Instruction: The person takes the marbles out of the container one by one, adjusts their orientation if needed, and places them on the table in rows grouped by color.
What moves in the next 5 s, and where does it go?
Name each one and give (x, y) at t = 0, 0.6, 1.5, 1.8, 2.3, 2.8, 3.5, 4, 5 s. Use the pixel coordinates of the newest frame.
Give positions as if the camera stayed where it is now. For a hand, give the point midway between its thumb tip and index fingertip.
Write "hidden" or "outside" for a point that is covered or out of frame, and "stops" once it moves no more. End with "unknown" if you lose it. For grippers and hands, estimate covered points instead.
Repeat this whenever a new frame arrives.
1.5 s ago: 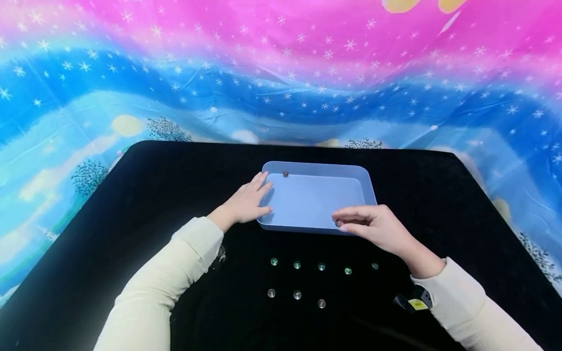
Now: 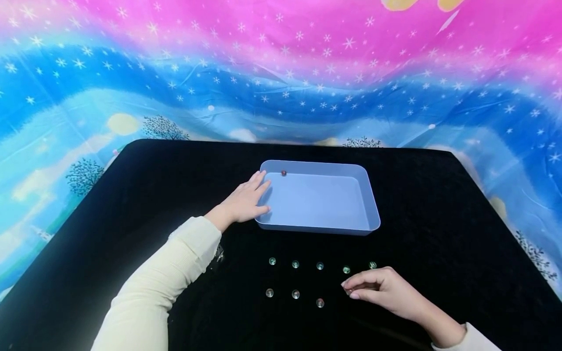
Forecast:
reddish glass marble: (349, 291) (350, 302) (350, 306) stops
right hand: (353, 294) (350, 306) (351, 307) (352, 301) (355, 279) (356, 249) (333, 187) (318, 172) (288, 169)

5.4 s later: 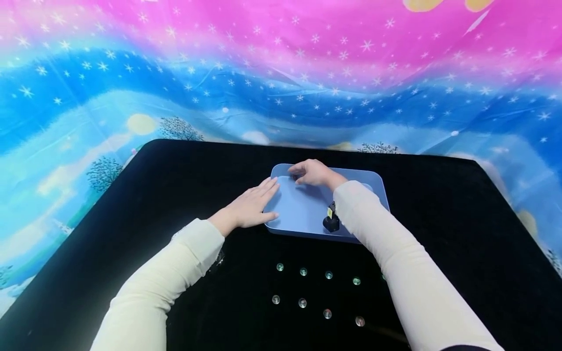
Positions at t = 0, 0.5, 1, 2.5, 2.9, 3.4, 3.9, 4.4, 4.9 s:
dark red glass marble: (294, 177) (299, 179) (304, 180) (347, 217) (370, 248) (387, 276) (390, 305) (393, 321) (390, 320)
right hand: (294, 177) (303, 181) (307, 181) (349, 219) (374, 248) (390, 277) (394, 308) (394, 324) (392, 325)

